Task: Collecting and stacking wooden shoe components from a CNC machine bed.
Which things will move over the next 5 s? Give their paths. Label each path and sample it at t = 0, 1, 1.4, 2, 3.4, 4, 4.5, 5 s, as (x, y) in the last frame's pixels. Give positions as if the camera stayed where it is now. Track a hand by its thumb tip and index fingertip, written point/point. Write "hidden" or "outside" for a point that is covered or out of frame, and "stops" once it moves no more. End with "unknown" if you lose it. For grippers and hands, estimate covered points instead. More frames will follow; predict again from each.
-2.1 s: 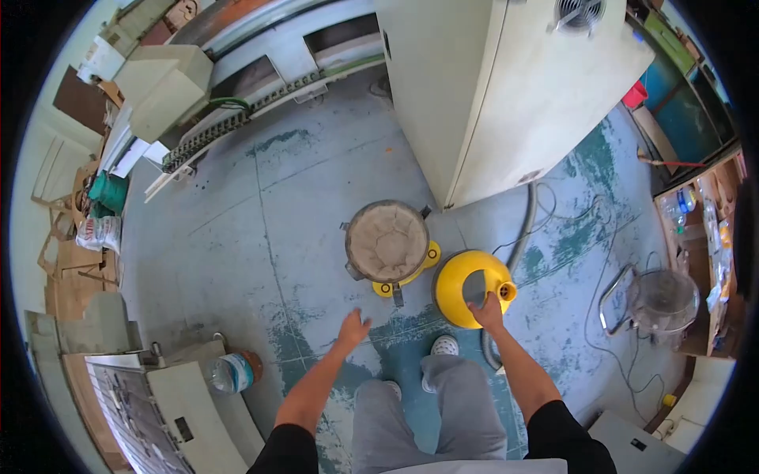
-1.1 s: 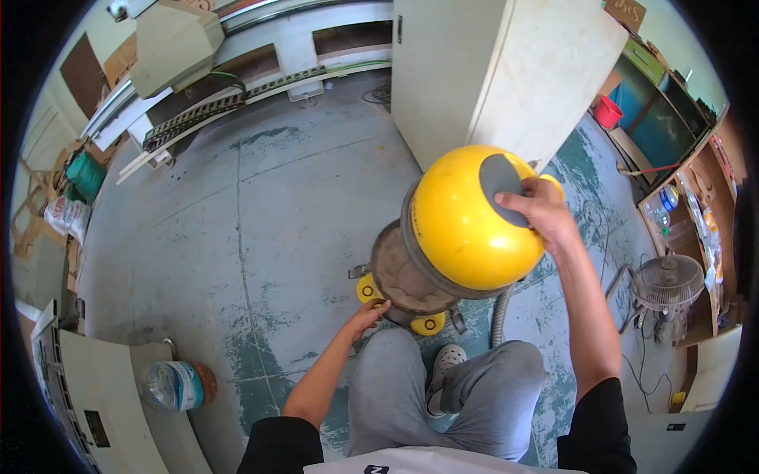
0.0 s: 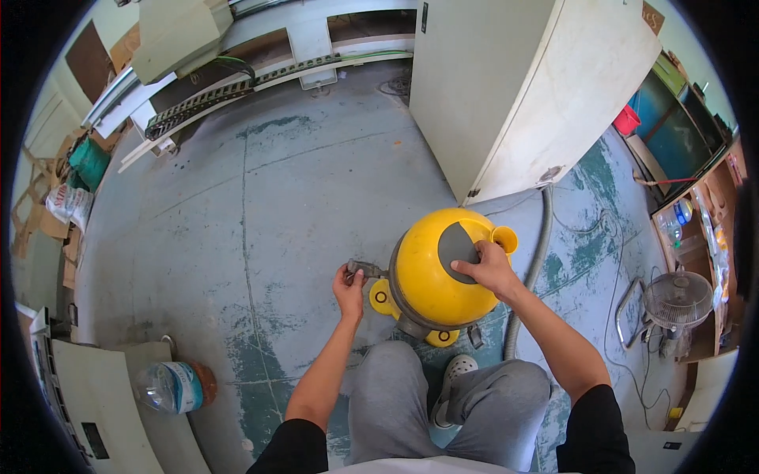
yellow domed vacuum lid: (447, 268) (451, 268) (451, 268) (451, 268) (405, 237) (403, 240) (403, 238) (397, 239)
vacuum canister with yellow wheeled base: (420, 324) (420, 326) (420, 326) (419, 326) (407, 298) (396, 300) stops
left hand: (359, 271)/(350, 263) (374, 282)/(378, 262) (379, 290)/(381, 260) (383, 260)/(376, 236) (386, 235)/(360, 195) (393, 237)/(378, 195) (397, 238)/(378, 195) (390, 210)/(372, 192)
right hand: (456, 264)/(470, 261) (484, 336)/(485, 336) (481, 338)/(483, 334) (473, 331)/(485, 322) (451, 312)/(453, 304) (462, 247)/(453, 248) (460, 247)/(455, 246) (419, 276)/(454, 244)

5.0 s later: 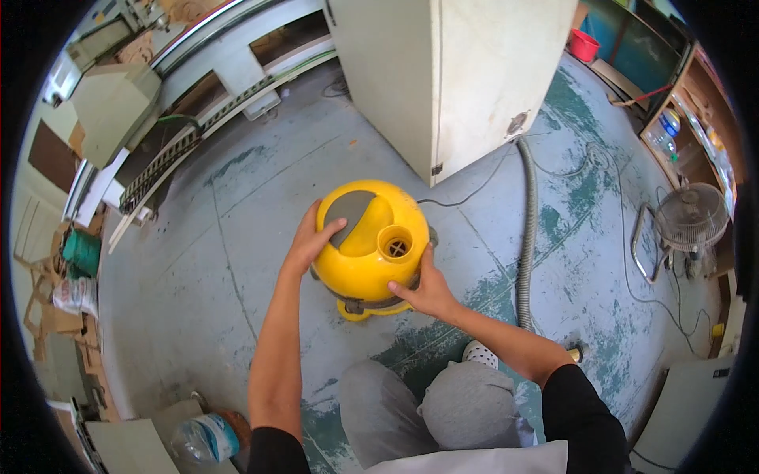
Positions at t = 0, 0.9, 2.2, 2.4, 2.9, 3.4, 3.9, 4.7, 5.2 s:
yellow domed vacuum lid: (370, 243) (399, 233) stops
vacuum canister with yellow wheeled base: (378, 306) (452, 275) (447, 287) (441, 287) stops
gray corrugated vacuum hose: (529, 231) (524, 260) (499, 234) (491, 233) (494, 231) (493, 231) (490, 234) (525, 234) (585, 236)
left hand: (344, 219)/(327, 205) (411, 212)/(387, 190) (427, 220)/(400, 200) stops
right hand: (396, 277)/(426, 233) (558, 353)/(573, 361) (481, 294)/(474, 280) (470, 301)/(475, 280) (474, 301)/(476, 283) (494, 303)/(490, 294) (547, 271)/(533, 276) (497, 303)/(493, 283) (481, 301)/(481, 280)

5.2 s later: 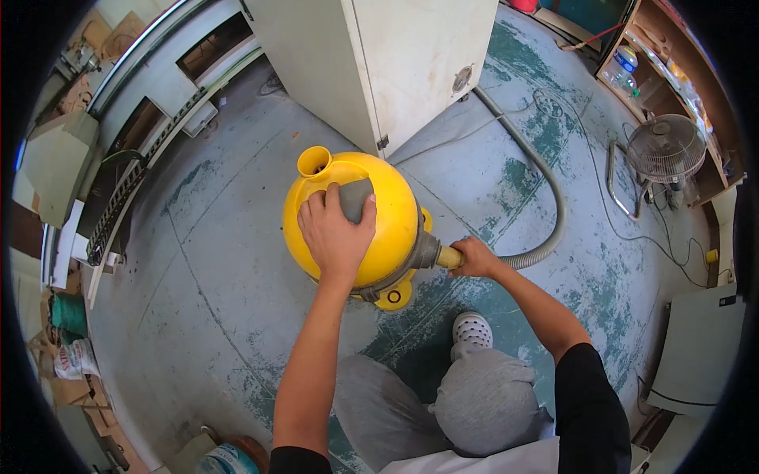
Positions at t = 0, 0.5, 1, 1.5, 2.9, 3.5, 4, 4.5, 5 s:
right hand: (455, 274)/(451, 252) (449, 268)/(444, 242) (442, 275)/(445, 253) (441, 275)/(445, 256) (501, 286)/(500, 269) (439, 270)/(440, 255) stops

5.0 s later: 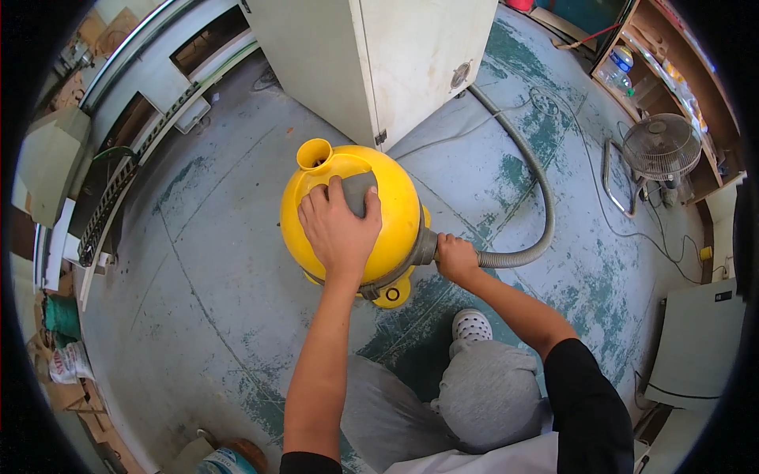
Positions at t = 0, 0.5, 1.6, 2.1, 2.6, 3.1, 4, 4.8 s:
vacuum canister with yellow wheeled base: (402, 270) (400, 268) (391, 261) (381, 255) stops
gray corrugated vacuum hose: (543, 180) (540, 180) (512, 191) stops
left hand: (368, 193)/(335, 178) (367, 191)/(335, 178) (348, 203)/(324, 191) (375, 155)/(366, 142) (637, 311)/(624, 282) outside outside outside
right hand: (439, 260)/(445, 250) (445, 261)/(446, 252) (550, 314)/(552, 291) outside unknown

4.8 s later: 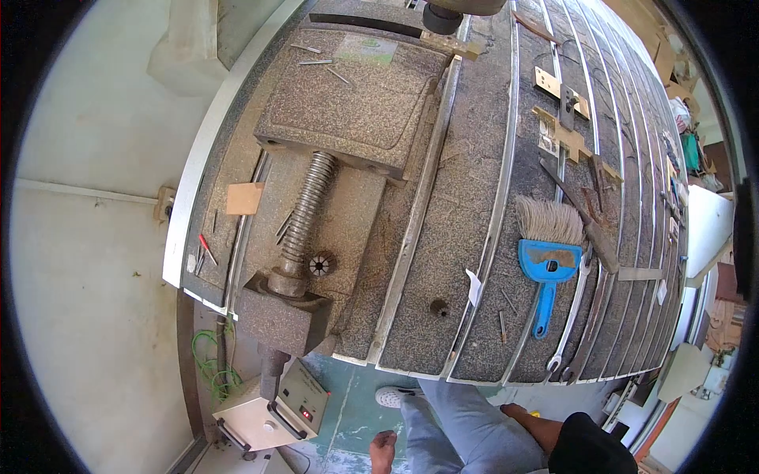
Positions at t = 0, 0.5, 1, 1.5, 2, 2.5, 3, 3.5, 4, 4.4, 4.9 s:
left hand: (391, 436)/(391, 431) (395, 434)/(393, 431) (383, 466)/(382, 462) outside/(498, 469) outside/(485, 473) outside outside outside outside outside outside
right hand: (499, 408)/(503, 409) (501, 407)/(504, 408) (480, 348)/(479, 340) (342, 432)/(336, 423) outside outside outside outside outside outside outside

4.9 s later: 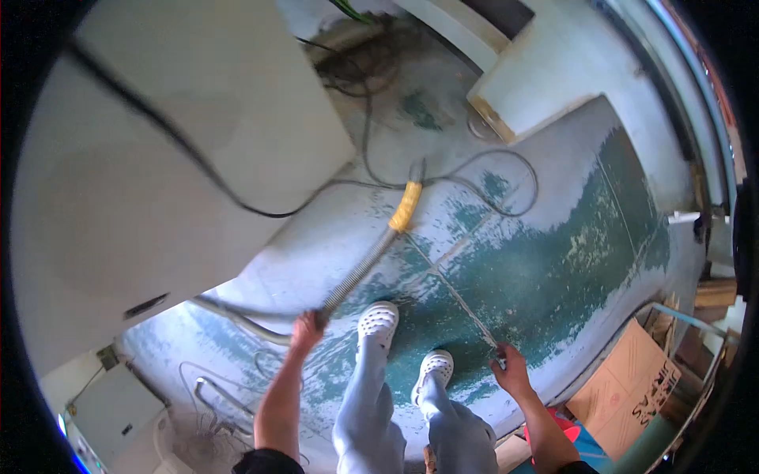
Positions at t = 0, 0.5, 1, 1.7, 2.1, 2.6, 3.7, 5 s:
yellow domed vacuum lid: (138, 159) (138, 159) (138, 159) hidden hidden hidden hidden (331, 451)
vacuum canister with yellow wheeled base: (186, 172) (186, 172) (186, 172) hidden hidden hidden hidden (385, 402)
gray corrugated vacuum hose: (320, 320) (274, 400) (301, 461) (224, 468) outside hidden hidden outside
left hand: (341, 321)/(332, 311) outside outside outside unknown
right hand: (499, 368)/(508, 349) outside unknown

